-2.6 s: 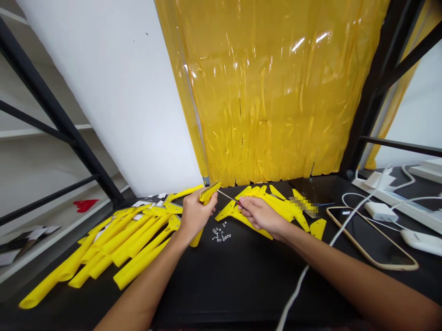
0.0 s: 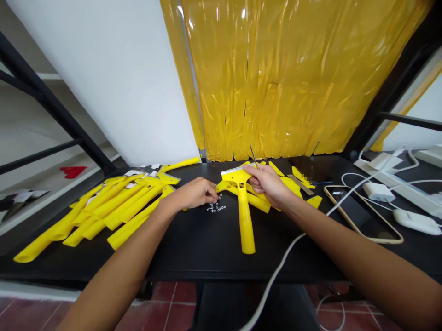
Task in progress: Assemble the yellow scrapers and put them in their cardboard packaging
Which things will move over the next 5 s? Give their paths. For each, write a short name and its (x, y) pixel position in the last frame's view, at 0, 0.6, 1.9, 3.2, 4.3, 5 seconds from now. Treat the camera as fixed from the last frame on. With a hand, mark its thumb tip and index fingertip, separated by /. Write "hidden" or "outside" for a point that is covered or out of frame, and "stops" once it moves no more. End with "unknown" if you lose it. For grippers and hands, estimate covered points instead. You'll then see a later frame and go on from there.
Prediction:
yellow scraper with blade: (243, 204) (240, 201) (238, 207) (237, 207) (242, 205) (233, 202)
small screwdriver: (255, 162) (260, 156) (254, 162) (259, 160) (259, 162) (260, 154)
left hand: (218, 201)/(219, 204) (222, 190)/(221, 193) (223, 183)/(220, 181) (226, 185)/(238, 178) (227, 185)/(233, 179) (220, 171)/(221, 160)

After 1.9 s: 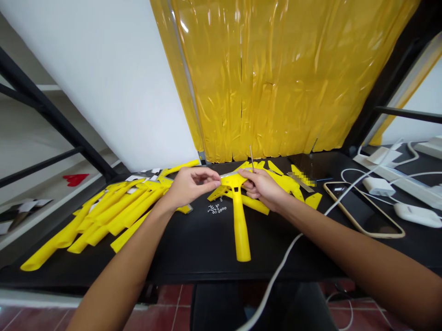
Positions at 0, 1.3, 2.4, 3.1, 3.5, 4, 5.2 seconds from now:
yellow scraper with blade: (238, 208) (238, 208) (242, 206) (233, 202) (228, 196) (223, 196) (234, 195)
small screwdriver: (253, 163) (257, 160) (257, 162) (258, 154) (258, 153) (260, 154) (240, 173)
left hand: (222, 184)/(219, 182) (226, 186)/(237, 179) (227, 187)/(232, 180) (219, 173)/(220, 162) (225, 175)/(225, 170) (223, 171)/(221, 165) (229, 184)/(234, 180)
right hand: (237, 171)/(245, 177) (240, 172)/(248, 177) (241, 174)/(251, 178) (239, 166)/(244, 172) (239, 164)/(243, 171) (238, 167)/(241, 172) (231, 180)/(238, 187)

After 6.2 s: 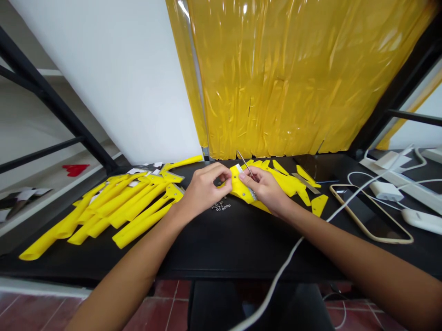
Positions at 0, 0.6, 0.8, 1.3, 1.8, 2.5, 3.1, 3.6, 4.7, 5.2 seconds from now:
yellow scraper with blade: (238, 188) (237, 188) (238, 188) (237, 187) (236, 187) (219, 172) (204, 186) (206, 186) (213, 190) (215, 190)
small screwdriver: (247, 166) (247, 166) (246, 165) (246, 170) (246, 171) (281, 157) (232, 203) (231, 202) (245, 172) (245, 171)
left hand: (229, 180)/(232, 181) (234, 180)/(241, 177) (235, 179)/(240, 178) (233, 178)/(235, 180) (237, 180)/(236, 181) (222, 175)/(225, 171) (223, 171)/(219, 176) (224, 172)/(221, 176) (235, 179)/(232, 184) (236, 179)/(233, 182)
right hand: (239, 175)/(243, 182) (239, 174)/(241, 181) (239, 175)/(242, 181) (238, 176)/(243, 183) (238, 177)/(244, 183) (262, 155)/(254, 174) (232, 203)/(233, 207) (228, 205)/(228, 207) (233, 176)/(236, 172) (237, 175)/(240, 167)

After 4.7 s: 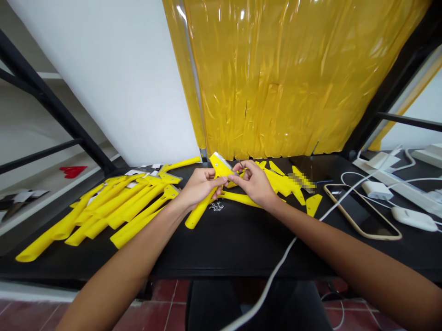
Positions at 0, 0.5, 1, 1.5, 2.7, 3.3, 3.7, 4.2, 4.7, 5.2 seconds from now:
small screwdriver: (241, 173) (240, 171) (238, 176) (241, 173) (249, 163) (233, 171) (233, 174) (235, 168) (236, 173) (236, 173)
left hand: (231, 179)/(228, 184) (232, 179)/(230, 183) (234, 181)/(230, 183) (231, 185)/(226, 189) (226, 181)/(231, 175) (224, 169)/(219, 171) (225, 171)/(221, 173) (219, 166)/(215, 166) (219, 170)/(218, 169) (219, 171)/(218, 171)
right hand: (229, 177)/(233, 173) (233, 176)/(236, 168) (234, 178)/(229, 178) (229, 184)/(232, 182) (239, 163)/(236, 175) (241, 177)/(231, 174) (240, 178)/(229, 175) (241, 171)/(241, 169) (240, 171)/(241, 182) (241, 173)/(239, 179)

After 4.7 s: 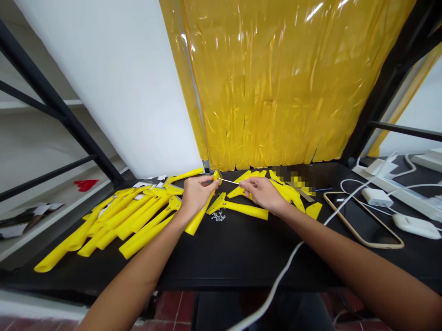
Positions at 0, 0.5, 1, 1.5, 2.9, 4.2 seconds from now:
yellow scraper with blade: (205, 200) (205, 200) (205, 199) (204, 198) (205, 199) (152, 196)
small screwdriver: (236, 183) (236, 183) (237, 182) (237, 183) (235, 184) (236, 199)
left hand: (221, 181)/(220, 180) (221, 181)/(220, 181) (221, 181)/(220, 181) (220, 181)/(218, 181) (221, 180)/(220, 185) (171, 183)/(175, 176)
right hand: (240, 181)/(242, 191) (241, 183)/(240, 188) (240, 186)/(243, 185) (241, 181)/(244, 192) (238, 182)/(244, 195) (234, 208)/(239, 202)

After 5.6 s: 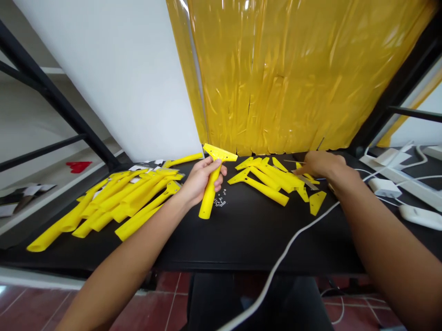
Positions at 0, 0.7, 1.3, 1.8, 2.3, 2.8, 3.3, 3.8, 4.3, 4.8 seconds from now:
small screwdriver: hidden hidden (247, 166) (246, 174) (243, 177) (241, 178) (294, 152) (292, 162) (252, 154) (252, 157)
yellow scraper handle: (213, 177) (217, 189) (213, 194) (212, 195) (210, 194) (208, 193) (199, 186) (198, 187) (205, 193) (207, 195)
metal scraper blade: hidden hidden (238, 177) (236, 181) (234, 180) (230, 176) (220, 167) (220, 168) (228, 176) (232, 179)
yellow triangular cover plate: hidden (307, 180) (307, 180) (307, 180) (307, 180) (307, 180) (307, 180) (298, 169) (238, 164) (234, 166)
left hand: (225, 161)/(219, 166) (236, 175)/(232, 178) (236, 180)/(232, 187) (239, 182)/(233, 191) (238, 181)/(229, 193) (236, 179)/(227, 189) (224, 171)/(213, 179) (226, 172)/(214, 182) (231, 177)/(224, 188) (235, 182)/(225, 193)

